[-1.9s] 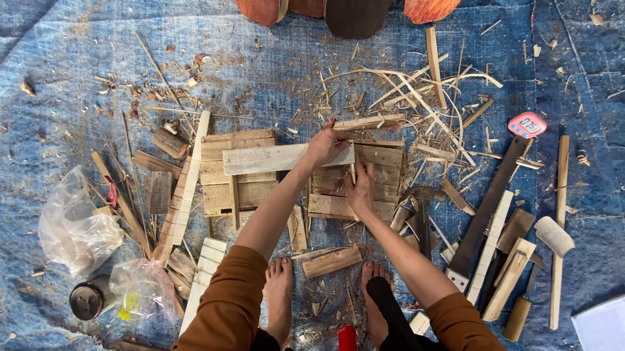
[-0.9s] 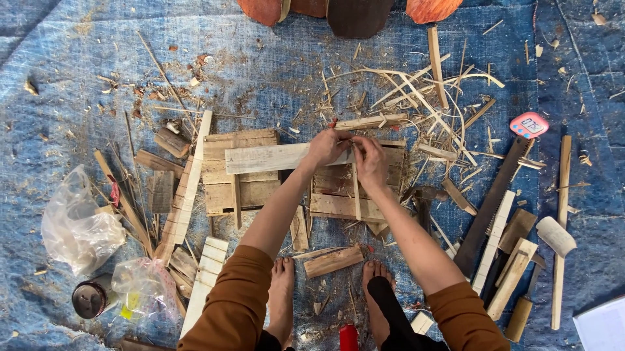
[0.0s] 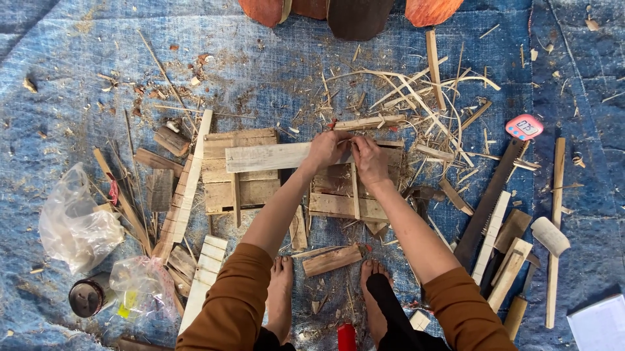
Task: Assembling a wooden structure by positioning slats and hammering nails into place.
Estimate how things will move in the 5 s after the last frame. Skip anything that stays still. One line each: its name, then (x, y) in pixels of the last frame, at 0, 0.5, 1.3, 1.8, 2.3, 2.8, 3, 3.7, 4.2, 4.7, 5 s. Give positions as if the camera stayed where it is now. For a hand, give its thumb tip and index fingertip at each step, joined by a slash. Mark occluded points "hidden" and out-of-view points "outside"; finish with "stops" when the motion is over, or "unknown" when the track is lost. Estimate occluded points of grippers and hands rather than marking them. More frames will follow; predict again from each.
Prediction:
left hand: (347, 143)/(353, 139) (350, 147)/(352, 137) (356, 168)/(355, 147) (347, 176)/(355, 146) (350, 175)/(357, 147) (351, 173)/(356, 144) (350, 173)/(356, 144) (348, 175)/(353, 145) (351, 173)/(353, 144) stops
right hand: (351, 144)/(351, 141) (354, 144)/(351, 141) (364, 159)/(366, 146) (336, 194)/(365, 166) (355, 198)/(362, 171) (349, 197)/(358, 170) (351, 195)/(359, 168) (353, 192)/(358, 163) stops

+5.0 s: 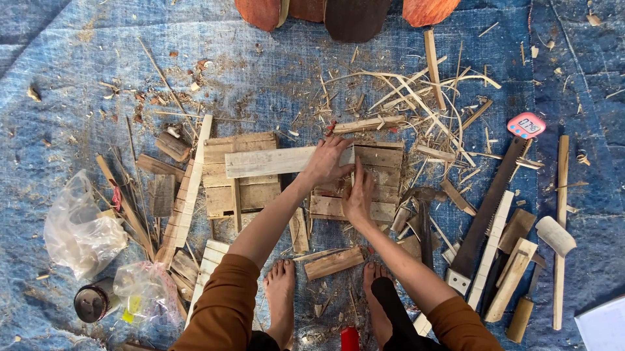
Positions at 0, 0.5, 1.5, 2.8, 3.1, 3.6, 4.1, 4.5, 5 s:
left hand: (353, 168)/(353, 141) (350, 155)/(355, 145) stops
right hand: (349, 189)/(357, 156) (349, 188)/(356, 156) (348, 188)/(353, 158) (349, 189)/(355, 158) (350, 189)/(355, 159) (348, 186)/(355, 158) (347, 180)/(354, 155) (353, 149)/(353, 143) (359, 146)/(361, 145)

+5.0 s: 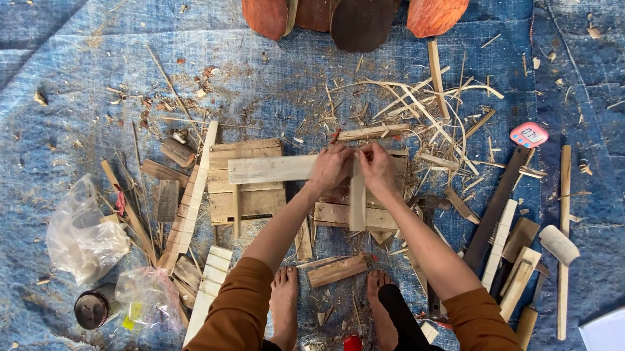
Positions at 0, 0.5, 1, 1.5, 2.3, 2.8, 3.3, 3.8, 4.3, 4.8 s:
short pale wooden slat: (357, 196) (357, 191) (364, 183) (356, 185) (356, 184) (356, 185) (356, 186) (356, 186) (358, 191) (359, 193)
left hand: (352, 161)/(356, 153) (335, 182)/(344, 145) (337, 180)/(346, 148) (342, 176)/(352, 146) (352, 174)/(356, 145) stops
right hand: (362, 153)/(364, 152) (377, 181)/(373, 178) (358, 197)/(370, 177) (352, 195)/(358, 176) (351, 193)/(358, 171) (351, 193)/(358, 171) (351, 195)/(359, 171) (351, 187)/(363, 157) (360, 180)/(369, 159) (370, 147)/(371, 143)

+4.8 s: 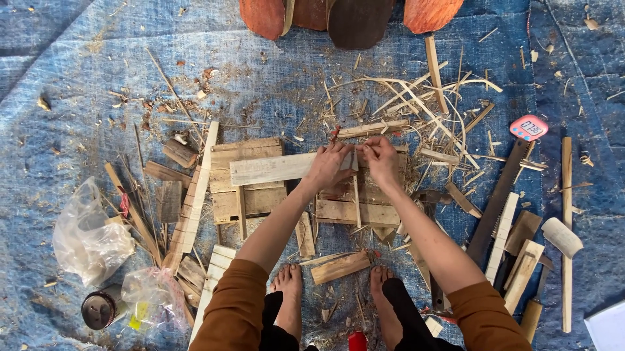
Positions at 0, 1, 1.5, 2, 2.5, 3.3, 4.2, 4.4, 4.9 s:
left hand: (352, 174)/(353, 148) (354, 175)/(354, 148) (353, 176)/(353, 149) (353, 177)/(353, 149) (350, 159)/(354, 150) (349, 156)/(354, 150) (351, 155)/(355, 149) (352, 156)/(356, 149) (356, 157)/(356, 149)
right hand: (366, 148)/(366, 144) (359, 152)/(357, 149) stops

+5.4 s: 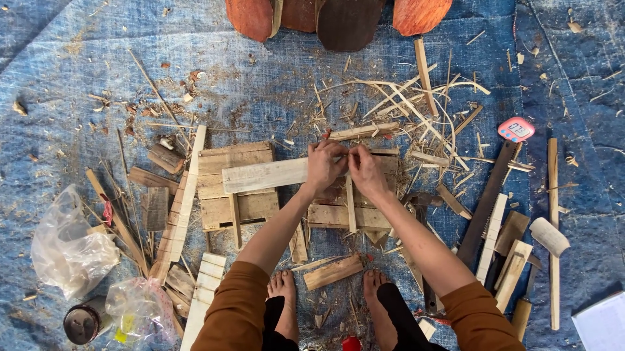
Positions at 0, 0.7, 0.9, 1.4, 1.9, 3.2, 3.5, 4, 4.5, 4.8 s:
right hand: (350, 156)/(349, 154) (346, 196)/(353, 170) (351, 197)/(353, 170) (350, 194)/(352, 167) (350, 193)/(353, 167) (345, 189)/(360, 161) (387, 195)/(405, 174) (346, 219)/(361, 191) (357, 221)/(358, 191) (355, 220)/(357, 191)

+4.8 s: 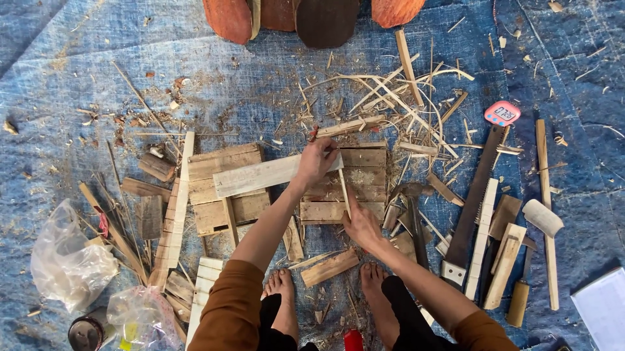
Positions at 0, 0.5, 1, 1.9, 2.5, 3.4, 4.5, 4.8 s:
claw hammer: (416, 223) (416, 223) (422, 227) (367, 195) (353, 186) (352, 186) (380, 206) (380, 205)
left hand: (338, 153)/(337, 149) (340, 155)/(339, 150) (340, 156)/(340, 152) (340, 157)/(340, 155) (339, 159)/(339, 156) (338, 157)/(339, 157) (340, 178)/(340, 143) (338, 182)/(334, 139)
right hand: (346, 214)/(347, 185) (397, 209)/(401, 195) (409, 225)/(424, 218) (357, 183)/(362, 171) (346, 176)/(354, 164) (345, 178)/(354, 164) (371, 200)/(380, 189) (369, 199)/(379, 187)

